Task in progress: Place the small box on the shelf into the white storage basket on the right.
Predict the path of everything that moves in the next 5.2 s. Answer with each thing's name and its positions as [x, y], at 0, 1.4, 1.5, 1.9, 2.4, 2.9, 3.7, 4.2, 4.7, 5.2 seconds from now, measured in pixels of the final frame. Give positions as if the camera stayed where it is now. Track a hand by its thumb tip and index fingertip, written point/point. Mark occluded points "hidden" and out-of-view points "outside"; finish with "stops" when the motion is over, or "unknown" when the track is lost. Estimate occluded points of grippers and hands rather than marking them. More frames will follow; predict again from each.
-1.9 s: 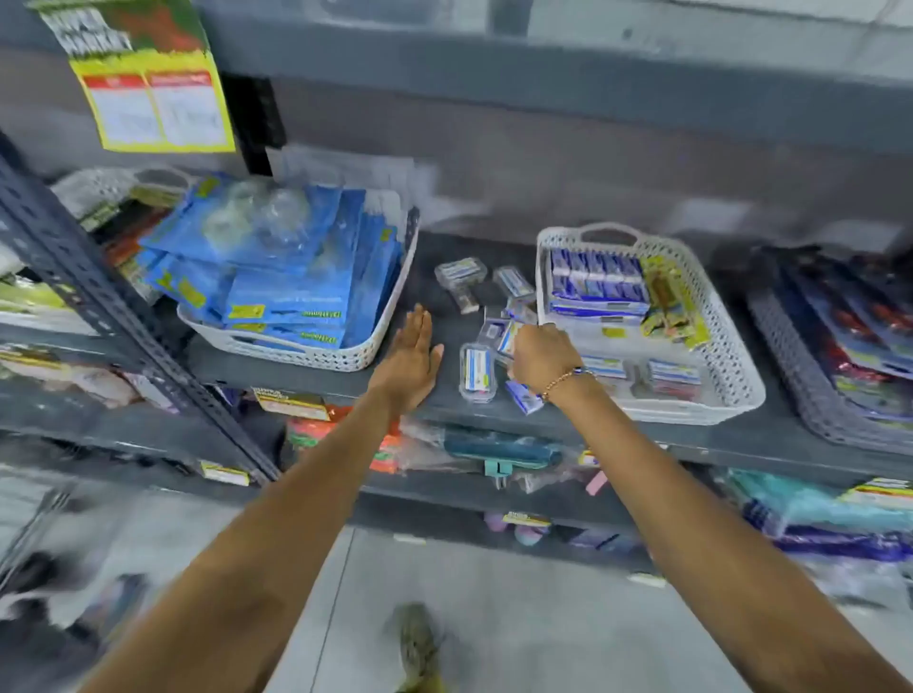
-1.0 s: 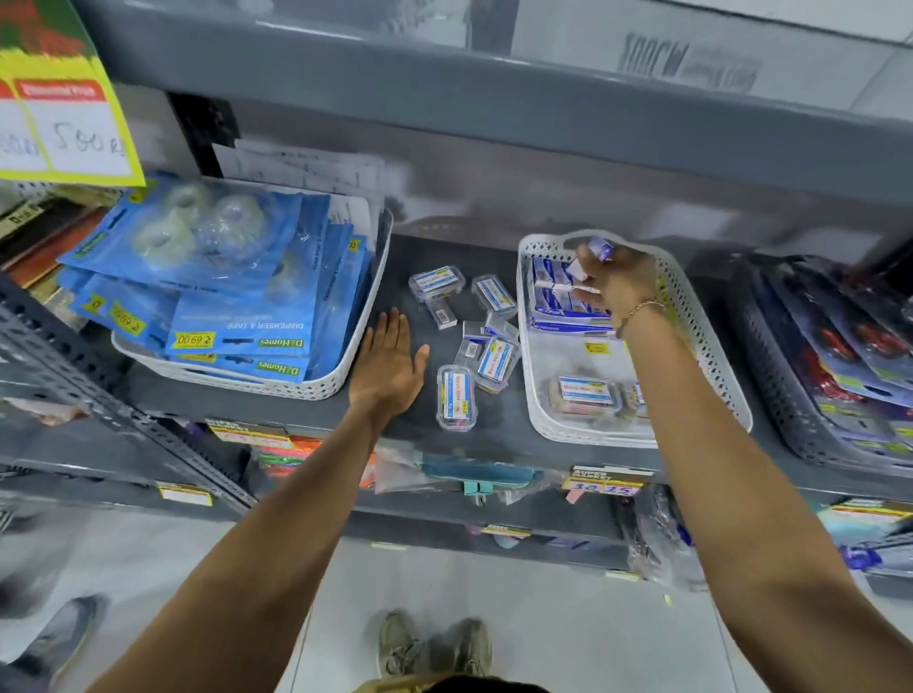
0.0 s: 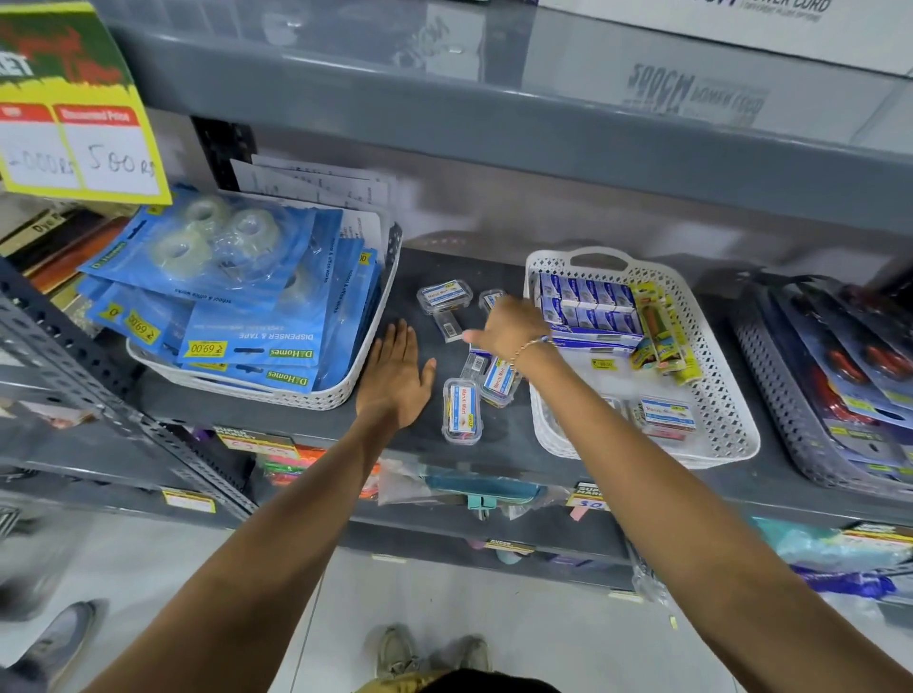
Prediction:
small blue staple box: [475, 366] [572, 326] [581, 317] [574, 313] hidden hidden hidden hidden hidden hidden
small blue staple box: [483, 343] [483, 343] [483, 343] [483, 343] [483, 343] [483, 343] [483, 343] [483, 343] [521, 289] [614, 319]
right hand: [468, 335]/[493, 331] [582, 320]/[587, 295] [593, 315]/[592, 296] [580, 292]/[586, 321] [489, 323]/[498, 317] [504, 307]/[507, 285] [591, 307]/[604, 321] [496, 308]/[493, 315] [538, 279]/[514, 283] [616, 310]/[622, 313]

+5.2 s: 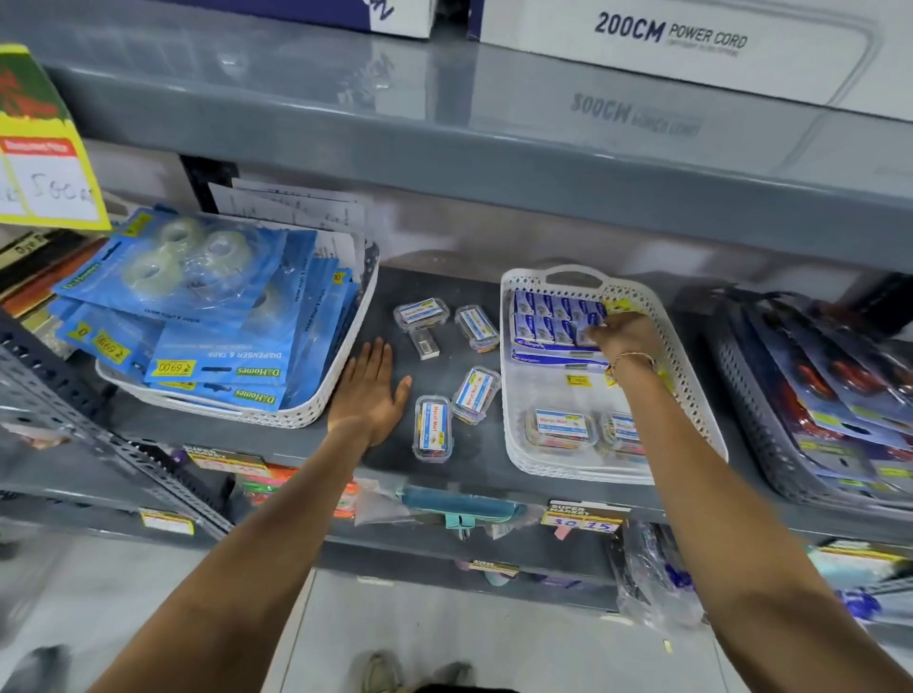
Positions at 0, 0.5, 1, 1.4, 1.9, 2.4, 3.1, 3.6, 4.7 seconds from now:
small blue staple box: [425, 343] [425, 343] [424, 343] [455, 318] [615, 333] hidden hidden hidden hidden
right hand: [587, 327]/[595, 331] [579, 335]/[597, 343] [415, 332]/[435, 323] [473, 305]/[465, 321] [616, 352]/[614, 338] [595, 339]/[603, 343] [580, 348]/[578, 346] [562, 351]/[562, 332] [523, 350]/[526, 325]

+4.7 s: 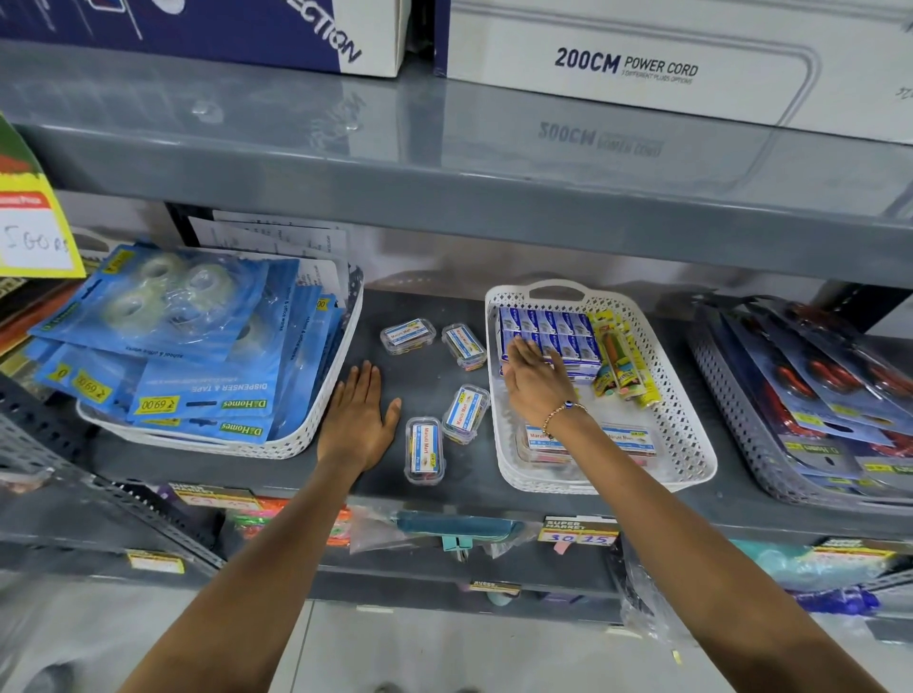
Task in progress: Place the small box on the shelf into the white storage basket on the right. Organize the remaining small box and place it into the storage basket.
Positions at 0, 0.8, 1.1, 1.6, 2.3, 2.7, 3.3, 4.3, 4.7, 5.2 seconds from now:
clear plastic pin box: [465, 413] [465, 413] [457, 422] [450, 384] [418, 425] [424, 405] [424, 402] [545, 379] [537, 390] [538, 394]
clear plastic pin box: [424, 450] [424, 450] [424, 450] [424, 450] [417, 463] [424, 421] [422, 417] [543, 396] [535, 406] [536, 408]
right hand: [510, 367]/[511, 341] [487, 338]/[477, 326] [467, 429]/[444, 403] [470, 393]/[448, 357] [399, 446]/[433, 428] [427, 436]/[442, 401] [420, 434]/[439, 403] [547, 416]/[546, 362] [543, 422]/[538, 387] [540, 419]/[530, 379]

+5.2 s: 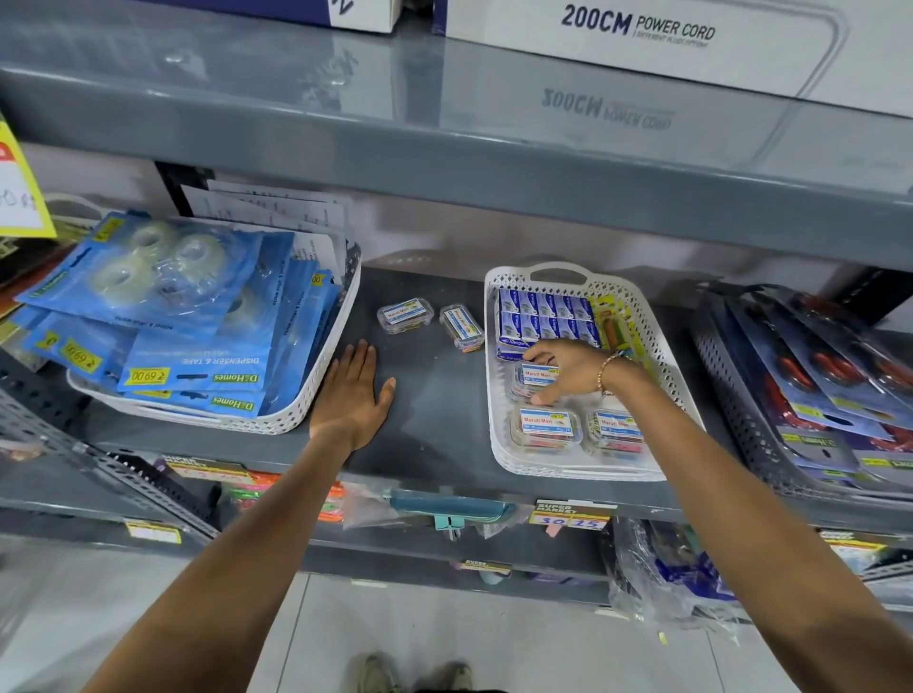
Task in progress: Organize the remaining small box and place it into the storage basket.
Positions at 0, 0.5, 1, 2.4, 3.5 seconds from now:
clear plastic pin box: [461, 326] [442, 311] hidden [420, 344] [619, 360]
clear plastic pin box: [404, 314] [404, 314] [404, 314] [417, 358] [615, 375]
right hand: [535, 403]/[527, 362] [435, 318]/[426, 306] [450, 331]/[451, 318] [418, 375]/[435, 344] [618, 401]/[615, 368]

